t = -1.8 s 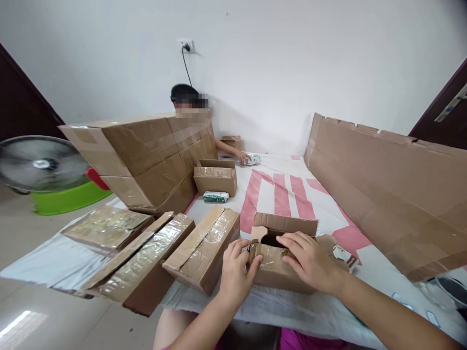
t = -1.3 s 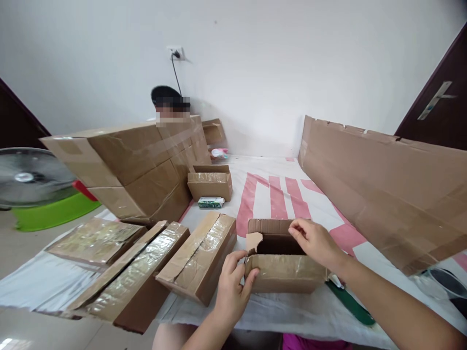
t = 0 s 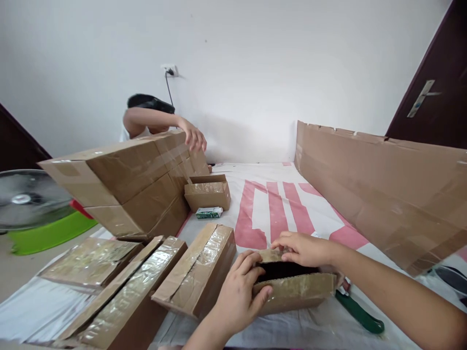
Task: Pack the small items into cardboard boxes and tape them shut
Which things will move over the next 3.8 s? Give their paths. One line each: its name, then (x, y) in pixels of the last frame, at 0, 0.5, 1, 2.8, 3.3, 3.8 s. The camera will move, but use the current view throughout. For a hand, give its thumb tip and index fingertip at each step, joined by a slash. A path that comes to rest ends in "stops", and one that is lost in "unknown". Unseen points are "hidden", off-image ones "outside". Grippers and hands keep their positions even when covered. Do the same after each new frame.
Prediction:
open cardboard box: (295, 281) (291, 280) (291, 280) (267, 238) (267, 238) (267, 263)
small green and white pack: (209, 213) (209, 213) (209, 213) (219, 197) (241, 162) (241, 162)
left hand: (269, 286)/(268, 278) (267, 279)/(266, 272) (266, 280)/(265, 274) (222, 195)/(220, 192) (237, 192)/(235, 193) (228, 290)/(245, 260)
right hand: (283, 259)/(272, 253) (283, 261)/(280, 256) (286, 242)/(286, 247) unknown

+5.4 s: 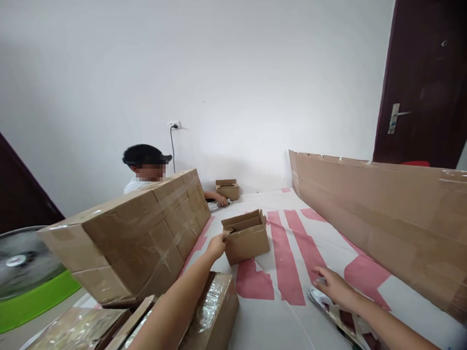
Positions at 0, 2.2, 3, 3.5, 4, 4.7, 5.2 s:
open cardboard box: (246, 237) (227, 224) (217, 211) stops
white snack pouch: (343, 319) (234, 260) (218, 233) stops
small taped cardboard box: (213, 311) (213, 311) (213, 311) (197, 349) outside (290, 338) (277, 345)
green utility knife: hidden hidden hidden hidden outside (362, 316) (270, 323)
left hand: (232, 235)/(229, 233) (213, 219)/(211, 219) unknown
right hand: (314, 281)/(310, 270) (239, 245)/(241, 243) (223, 231)/(225, 228) (236, 284)/(219, 297) (276, 349)/(256, 315) (364, 328)/(362, 314) (288, 324)/(271, 314)

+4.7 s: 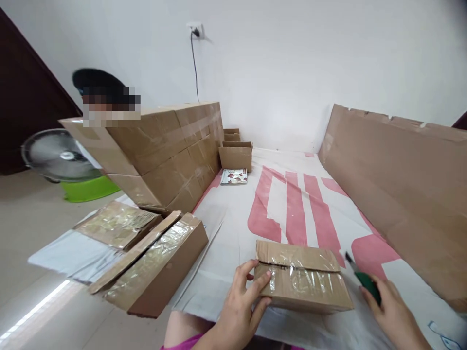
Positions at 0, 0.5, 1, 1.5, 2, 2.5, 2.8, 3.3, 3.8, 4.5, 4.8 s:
small taped cardboard box: (301, 277) (290, 279) (290, 281) (293, 281) (293, 281) (295, 276) (301, 276) (299, 274) (299, 275) (307, 279) (309, 288)
green utility knife: (365, 280) (295, 268) (288, 264) (311, 253) (282, 273) (313, 278) (359, 290) (332, 285) (317, 278) (369, 283) (354, 297)
left hand: (262, 294)/(270, 276) (263, 297)/(270, 275) (261, 298)/(266, 278) (233, 292)/(239, 294) (240, 292)/(244, 287) (260, 272)/(262, 263) (261, 270)/(267, 257) (260, 270)/(272, 254) (261, 269)/(273, 257) (264, 277)/(270, 267) (263, 314)/(272, 314)
right hand: (361, 288)/(361, 277) (307, 270)/(290, 257) (302, 260)/(282, 254) (317, 260)/(305, 238) (298, 274)/(281, 263) (328, 282)/(314, 268) (370, 301)/(350, 278) (344, 289)/(328, 269) (322, 287)/(309, 269) (364, 286)/(359, 270) (344, 292)/(340, 277)

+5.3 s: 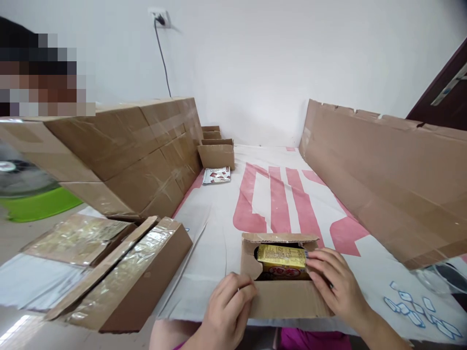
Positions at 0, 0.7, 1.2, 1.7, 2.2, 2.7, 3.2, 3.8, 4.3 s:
small taped cardboard box: (283, 277) (285, 271) (284, 271) (291, 276) (280, 280) (277, 277) (276, 259) (265, 246) (241, 213)
yellow snack box: (282, 261) (282, 261) (282, 261) (282, 261) (282, 261) (282, 261) (280, 257) (309, 228) (298, 278)
left hand: (247, 296)/(261, 291) (247, 274)/(246, 250) (252, 271)/(243, 249) (260, 291)/(241, 257) (258, 282)/(252, 266) (232, 265)/(240, 263) (258, 301)/(248, 268) (234, 263)/(236, 259) (219, 224)/(214, 224)
right hand: (314, 272)/(307, 264) (328, 261)/(330, 256) (321, 275)/(321, 258) (331, 277)/(320, 261) (321, 286)/(312, 269) (319, 280)/(310, 263) (295, 266)/(290, 249) (316, 244)/(320, 223) (309, 288)/(304, 259)

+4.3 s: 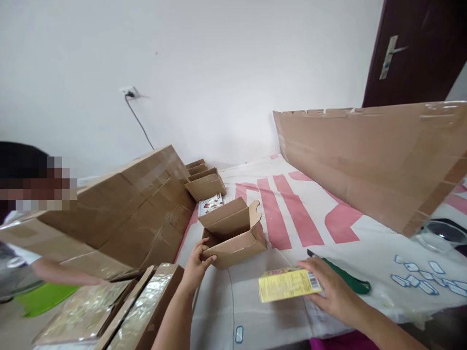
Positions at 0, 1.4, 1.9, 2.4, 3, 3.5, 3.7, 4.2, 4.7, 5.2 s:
small taped cardboard box: (232, 235) (199, 212) stops
yellow snack box: (289, 284) (264, 222) (247, 232) (200, 231) stops
taped cardboard box with raised flap: (142, 311) (142, 311) (142, 311) (142, 311) (142, 311) (142, 333) (166, 306) (237, 252) (237, 252) (234, 257)
cardboard box with tape-covered top: (82, 313) (82, 313) (82, 313) (82, 313) (82, 313) (82, 313) (82, 313) (82, 313) (130, 307) (171, 303)
left hand: (214, 253)/(211, 254) (251, 220)/(250, 214) (243, 236)/(237, 230) (216, 240)/(202, 235) (235, 263)/(226, 254) outside (162, 345)/(118, 348) (218, 301)/(199, 279) unknown
right hand: (312, 290)/(299, 262) (282, 226)/(279, 220) (266, 234)/(263, 228) (225, 241)/(224, 228) (241, 286)/(235, 267) (255, 303)/(244, 284) (255, 303)/(245, 284) (258, 301)/(251, 282) (265, 246)/(266, 240) (257, 247)/(256, 232)

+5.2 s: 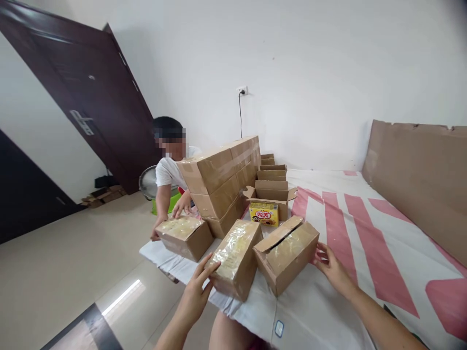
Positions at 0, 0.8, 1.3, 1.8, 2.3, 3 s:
green utility knife: (390, 314) outside (384, 292) (327, 291) (423, 339) (429, 347)
taped cardboard box with raised flap: (286, 254) (339, 300) (337, 299) (330, 296) (343, 302) (341, 305)
cardboard box with tape-covered top: (235, 258) (237, 245) stops
left hand: (211, 278)/(219, 265) (301, 309)/(303, 285) (301, 309)/(304, 286) (301, 308)/(304, 287) (302, 308)/(307, 291) (301, 306)/(294, 275)
right hand: (315, 259)/(315, 244) outside/(420, 338) (392, 304)/(374, 275) (344, 310)/(322, 287) outside/(413, 323) outside/(406, 319)

